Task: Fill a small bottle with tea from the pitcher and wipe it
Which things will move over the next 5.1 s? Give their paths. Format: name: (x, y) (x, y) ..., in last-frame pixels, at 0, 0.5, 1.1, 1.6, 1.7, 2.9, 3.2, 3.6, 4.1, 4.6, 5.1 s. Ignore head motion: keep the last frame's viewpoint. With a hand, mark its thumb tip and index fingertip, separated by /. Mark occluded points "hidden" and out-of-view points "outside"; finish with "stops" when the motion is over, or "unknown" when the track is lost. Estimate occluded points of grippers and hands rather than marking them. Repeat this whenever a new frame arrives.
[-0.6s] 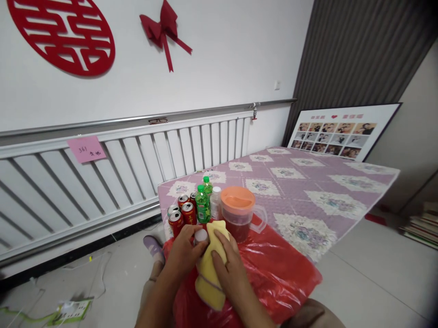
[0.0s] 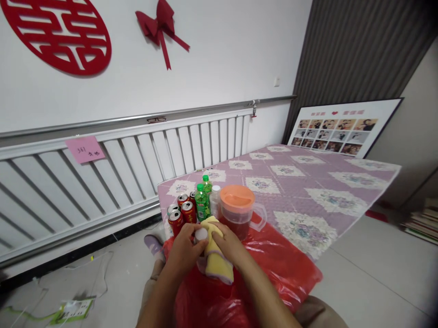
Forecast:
yellow cloth: (216, 251) (210, 263) (212, 265) (212, 272) (213, 271) (211, 271) (211, 270) (210, 266) (213, 271) (209, 258) (211, 269)
left hand: (203, 240)/(203, 228) (203, 239)/(202, 228) (203, 235)/(200, 225) (203, 235)/(199, 226) (203, 235)/(199, 226) (207, 233)/(203, 219) (199, 238)/(202, 221) (203, 237)/(202, 227) (205, 234)/(201, 229) (204, 233)/(199, 228) (205, 235)/(204, 218)
right hand: (213, 232)/(206, 223) (205, 264)/(211, 235) (214, 259)/(212, 233) (215, 263)/(213, 240) (215, 264)/(212, 240) (214, 263)/(214, 241) (214, 262)/(214, 241) (214, 257)/(213, 234) (217, 262)/(212, 242) (212, 252)/(211, 228) (215, 262)/(213, 240)

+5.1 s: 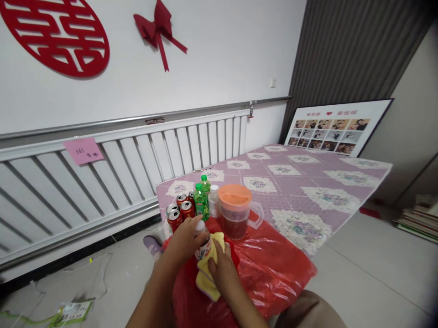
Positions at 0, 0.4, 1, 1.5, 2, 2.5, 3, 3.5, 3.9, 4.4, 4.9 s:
yellow cloth: (210, 266) (210, 267) (211, 244) (207, 253) (207, 262) (206, 257) (209, 248) (210, 246) (214, 262) (214, 263) (208, 252)
left hand: (204, 232)/(203, 216) (199, 235)/(201, 222) (201, 233)/(200, 227) (201, 231)/(198, 227) (199, 234)/(199, 218) (199, 233)/(198, 222) (199, 234)/(199, 223) (200, 234)/(199, 226) (203, 231)/(199, 228) (200, 240)/(204, 220) (204, 227)/(204, 220)
right hand: (214, 259)/(211, 238) (214, 259)/(211, 237) (207, 226)/(199, 220) (205, 247)/(208, 228) (209, 261)/(211, 237) (203, 256)/(204, 234) (208, 231)/(204, 221) (210, 226)/(203, 223) (214, 248)/(209, 240) (214, 253)/(208, 241) (207, 248)/(207, 229)

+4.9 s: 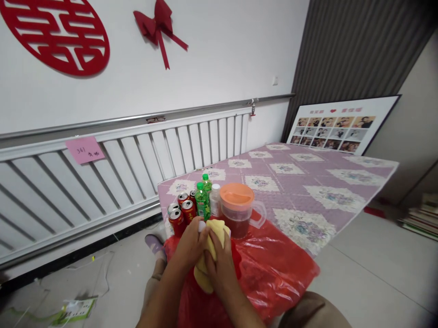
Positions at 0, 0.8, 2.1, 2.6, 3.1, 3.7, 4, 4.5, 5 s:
small white-capped bottle of tea: (203, 233) (202, 233) (204, 238) (203, 237) (201, 233) (204, 241) (204, 242) (203, 241) (202, 237)
yellow cloth: (211, 252) (209, 251) hidden (212, 253) (211, 246) (215, 261) (215, 261) (218, 258) (216, 253)
left hand: (207, 226)/(206, 219) (204, 227)/(206, 219) (204, 229)/(205, 219) (204, 229)/(205, 220) (205, 229)/(206, 220) (207, 230)/(205, 224) (208, 232)/(203, 223) (206, 249)/(203, 224) (205, 245)/(202, 225)

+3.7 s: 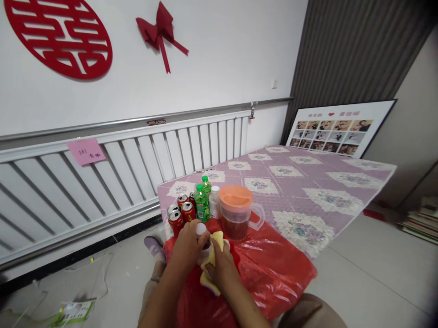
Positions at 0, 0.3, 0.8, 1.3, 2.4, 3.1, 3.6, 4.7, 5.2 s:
yellow cloth: (214, 262) (214, 262) (217, 260) (215, 255) (203, 236) (210, 237) (214, 249) (217, 252) (218, 245)
left hand: (206, 231)/(204, 226) (207, 233)/(203, 225) (205, 250)/(202, 226) (204, 246)/(202, 226) stops
right hand: (212, 265)/(211, 238) (214, 265)/(211, 239) (218, 247)/(219, 231) (215, 241)/(210, 229) (197, 234)/(192, 224) (200, 224)/(196, 217) (206, 239)/(205, 224) (215, 231)/(209, 229) (213, 234)/(208, 224)

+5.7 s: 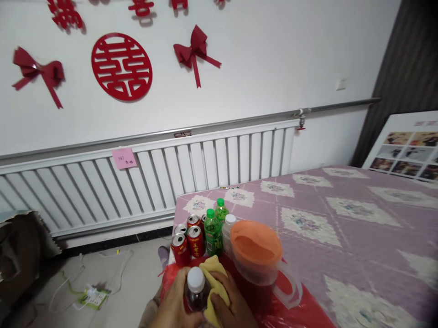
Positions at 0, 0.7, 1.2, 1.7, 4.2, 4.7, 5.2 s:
small white-capped bottle of tea: (197, 292) (197, 299) (196, 301) (195, 304) (195, 298) (196, 300) (198, 300)
yellow cloth: (216, 290) (217, 293) (215, 309) (215, 317) (217, 321) (218, 321) (223, 318)
left hand: (199, 314)/(196, 273) (205, 318)/(202, 277) (201, 318)/(196, 278) (191, 323)/(191, 276) (196, 312)/(192, 276) (185, 301)/(183, 266) (192, 292)/(198, 267)
right hand: (210, 295)/(206, 274) (213, 309)/(209, 287) (213, 312)/(209, 284) (215, 305)/(209, 282) (214, 312)/(210, 293) (216, 311)/(211, 291) (229, 296)/(228, 277)

